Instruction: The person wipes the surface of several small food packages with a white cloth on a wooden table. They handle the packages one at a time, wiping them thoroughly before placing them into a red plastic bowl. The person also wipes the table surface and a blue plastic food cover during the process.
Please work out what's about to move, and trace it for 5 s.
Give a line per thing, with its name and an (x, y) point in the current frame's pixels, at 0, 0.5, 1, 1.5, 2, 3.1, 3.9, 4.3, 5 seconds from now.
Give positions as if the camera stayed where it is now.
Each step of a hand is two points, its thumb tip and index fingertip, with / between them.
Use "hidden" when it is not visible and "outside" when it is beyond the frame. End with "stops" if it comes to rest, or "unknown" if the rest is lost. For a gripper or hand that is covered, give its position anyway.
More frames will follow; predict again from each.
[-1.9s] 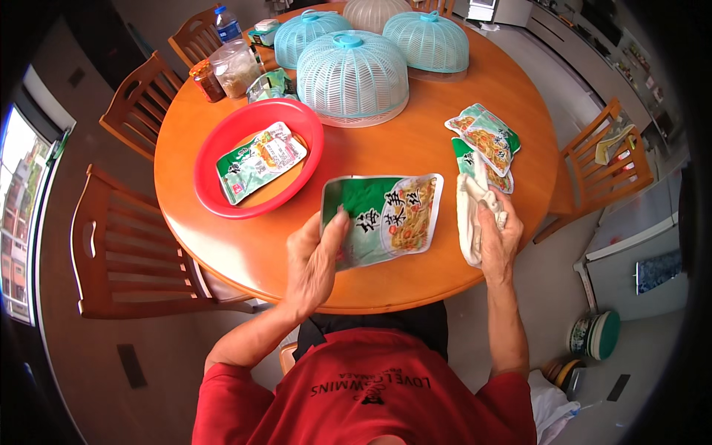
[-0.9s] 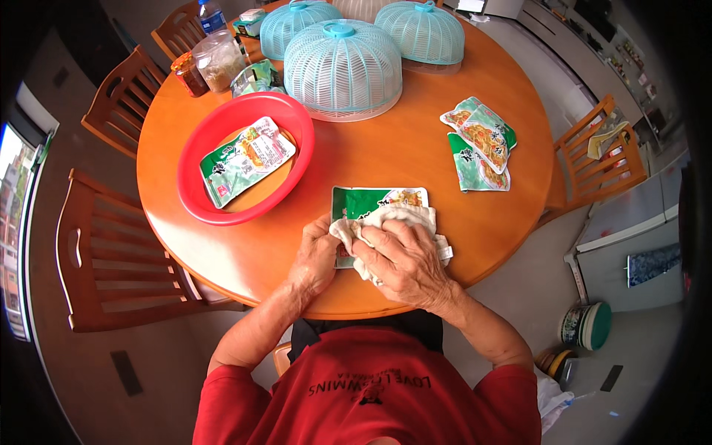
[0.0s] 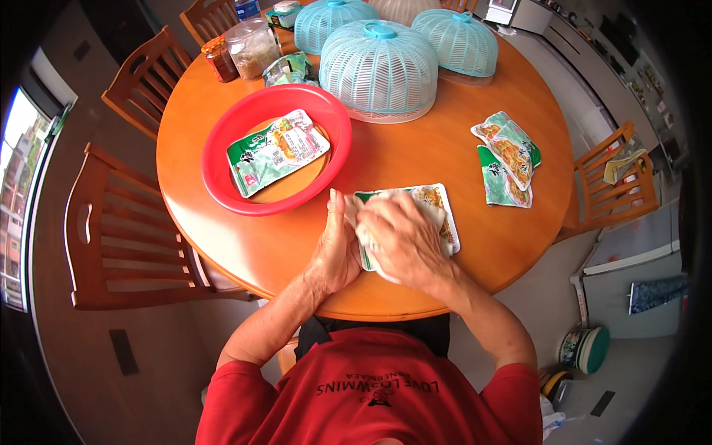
white cloth: (392, 231) (390, 206) (414, 218) (462, 226) (393, 246) (436, 193) (457, 267) (460, 265) (470, 253)
green and white food packet: (409, 225) (403, 228) (395, 222) (394, 220) (396, 212) (395, 217) (355, 157) (275, 148) (278, 153)
left hand: (332, 190)/(388, 201) (350, 197)/(383, 201) (373, 215)/(384, 212) (364, 211)/(376, 209) (350, 206)/(363, 213) (366, 217)/(380, 210) (301, 171)/(312, 155) (246, 151)/(236, 130) (328, 160)/(327, 125)
right hand: (369, 240)/(363, 221) (372, 204)/(367, 185) (406, 225)/(407, 203) (451, 232)/(457, 213) (369, 261)/(369, 242) (429, 194)/(429, 174) (462, 281)/(447, 265) (459, 280)/(445, 263) (459, 261)/(460, 241)

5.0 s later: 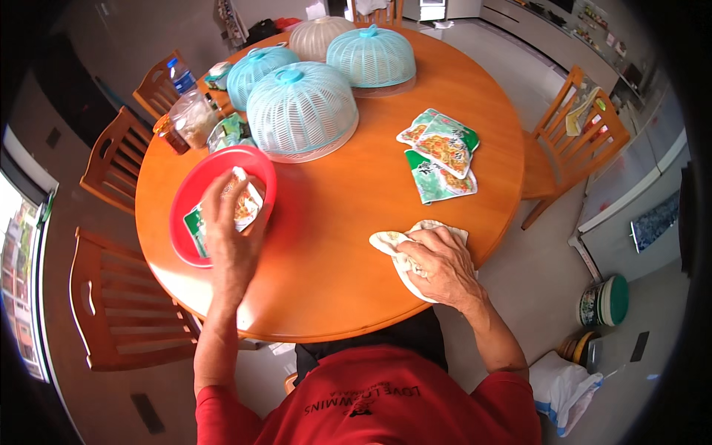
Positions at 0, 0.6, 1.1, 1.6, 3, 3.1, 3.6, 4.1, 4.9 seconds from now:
white cloth: (418, 256) (441, 245) (440, 243) (439, 243) (340, 242) (335, 243) (334, 232) (340, 238) (345, 268)
green and white food packet: (445, 146) (450, 146) (442, 145) (440, 124) (348, 241) (347, 240) (347, 237) (338, 245) (349, 238)
left hand: (261, 209)/(249, 181) (442, 178)/(439, 140) (446, 166)/(413, 128) (419, 117)/(415, 114) (299, 227)/(314, 226) (296, 226)/(312, 228) (276, 218)/(304, 222) (311, 230)/(323, 224) (305, 229)/(317, 227)
right hand: (411, 266)/(404, 247) (430, 252)/(430, 231) (428, 254)/(430, 231) (429, 249)/(430, 227) (316, 265)/(310, 254) (308, 271)/(301, 257) (312, 256)/(299, 240) (333, 233)/(326, 214) (333, 290)/(320, 274)

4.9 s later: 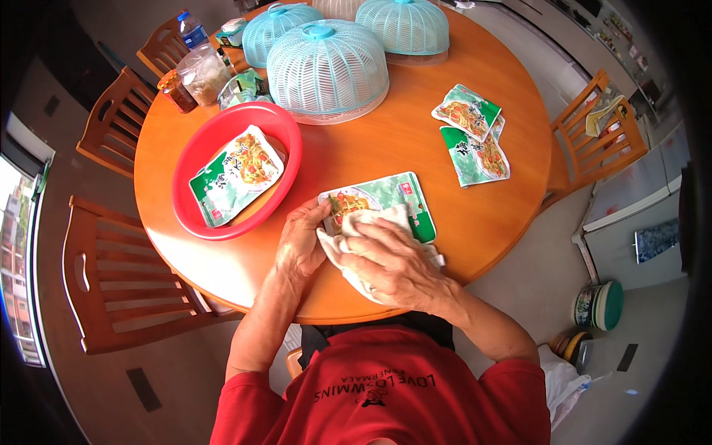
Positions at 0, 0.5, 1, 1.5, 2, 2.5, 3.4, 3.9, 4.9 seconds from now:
white cloth: (373, 245) (421, 225) (433, 245) (354, 244) (416, 206) (496, 195) (411, 215) (427, 211) (458, 227)
green and white food packet: (376, 211) (374, 221) (370, 223) (376, 217) (377, 225) (386, 206) (381, 239) (386, 241) (389, 216)
left hand: (327, 199)/(340, 197) (327, 200)/(340, 195) (325, 200)/(339, 196) (298, 179)/(341, 191) (344, 212)/(354, 203) (379, 255)/(403, 228) (385, 303)/(403, 278) (394, 302)/(405, 279) (369, 185)/(367, 189)
right hand: (357, 269)/(345, 251) (423, 224)/(419, 198) (438, 254)/(424, 240) (342, 243)/(336, 225) (415, 198)/(414, 174) (499, 191)/(505, 162) (413, 212)/(409, 193) (426, 208)/(425, 187) (452, 229)/(460, 206)

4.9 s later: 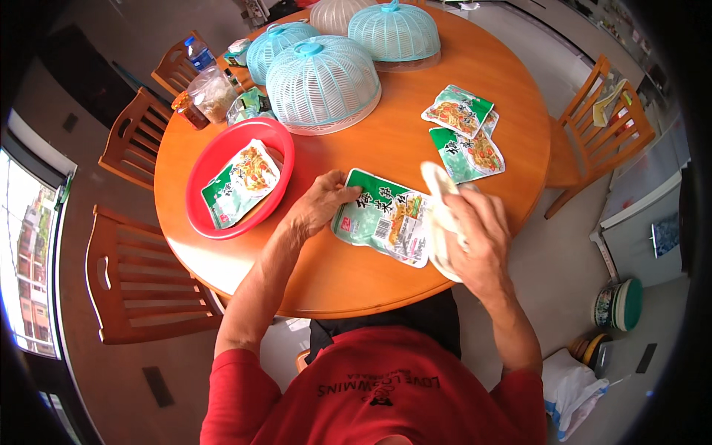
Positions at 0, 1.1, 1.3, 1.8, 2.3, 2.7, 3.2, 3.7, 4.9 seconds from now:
white cloth: (444, 222) (381, 217) (378, 235) (402, 223) (399, 213) (433, 233) (374, 221) (374, 216) (371, 203)
green and white food packet: (385, 217) (378, 213) (386, 210) (375, 215) (377, 217) (382, 216) (376, 210) (370, 211) (377, 211)
left hand: (364, 188)/(364, 193) (345, 187)/(359, 198) (345, 191)/(356, 200) (352, 193)/(363, 197) (356, 198)/(363, 197) (357, 197)/(364, 196) (343, 190)/(353, 194) (334, 181)/(356, 192) (320, 182)/(344, 187)
right hand: (440, 225)/(443, 201) (371, 224)/(358, 203) (376, 256)/(351, 236) (408, 228)/(391, 205) (393, 209)/(387, 184) (436, 242)/(427, 216) (366, 237)/(350, 214) (358, 226)/(346, 205) (347, 231)/(334, 201)

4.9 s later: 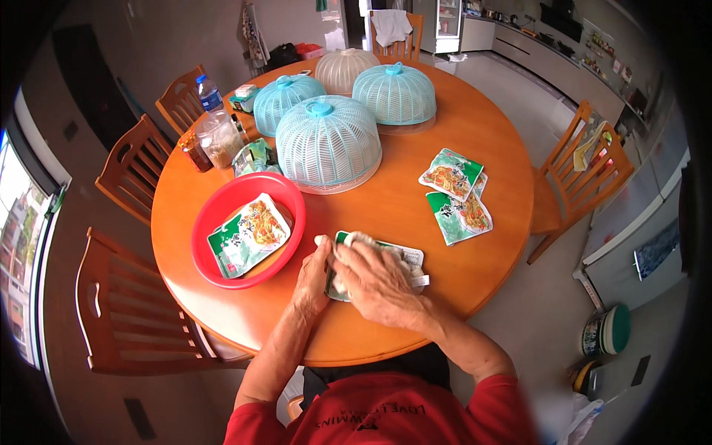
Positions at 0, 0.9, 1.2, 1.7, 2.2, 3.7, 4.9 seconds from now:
white cloth: (373, 261) (382, 279) (400, 290) (366, 288) (405, 255) (389, 303) (420, 325)
green and white food packet: (376, 268) (354, 260) (369, 262) (372, 258) (371, 266) (371, 270) (239, 218)
left hand: (323, 240)/(344, 245) (344, 253)/(355, 246) (347, 250)/(358, 253) (342, 252)/(355, 248) (344, 252)/(355, 246) (352, 248)/(364, 253) (208, 220)/(194, 211)
right hand: (349, 287)/(339, 259) (353, 296)/(356, 233) (394, 314)/(381, 280) (354, 283)/(346, 248) (397, 254)/(399, 226) (388, 322)/(370, 292) (413, 334)/(400, 309)

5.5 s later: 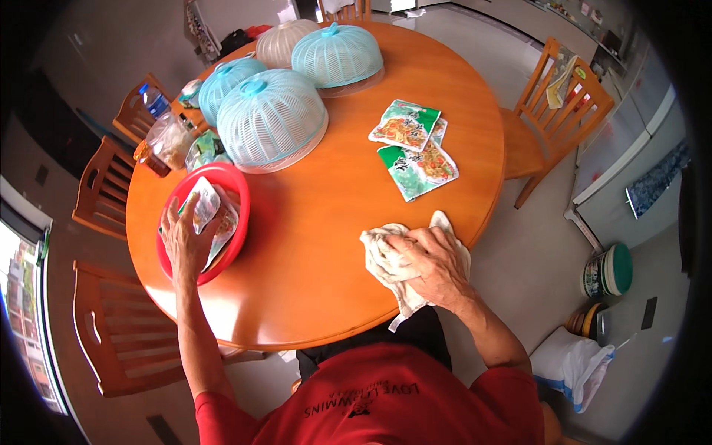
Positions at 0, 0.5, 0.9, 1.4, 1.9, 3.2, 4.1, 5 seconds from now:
white cloth: (409, 265) (430, 242) (430, 246) (358, 249) (360, 225) (372, 262) (421, 212) (425, 221)
green and white food packet: (419, 169) (417, 169) (385, 192) (331, 258) (339, 246) (347, 229) (346, 238) (340, 247)
left hand: (212, 220)/(197, 197) (398, 173)/(390, 188) (361, 203)/(354, 212) (330, 249)/(329, 248) (333, 248)/(336, 245) (326, 241)/(335, 242) (329, 249)/(314, 234) (350, 268)/(340, 242)
right hand: (401, 268)/(390, 239) (427, 244)/(425, 212) (432, 245)/(429, 217) (337, 260)/(321, 225) (344, 224)/(328, 203) (369, 276)/(344, 265) (413, 204)/(408, 177) (420, 210)/(421, 187)

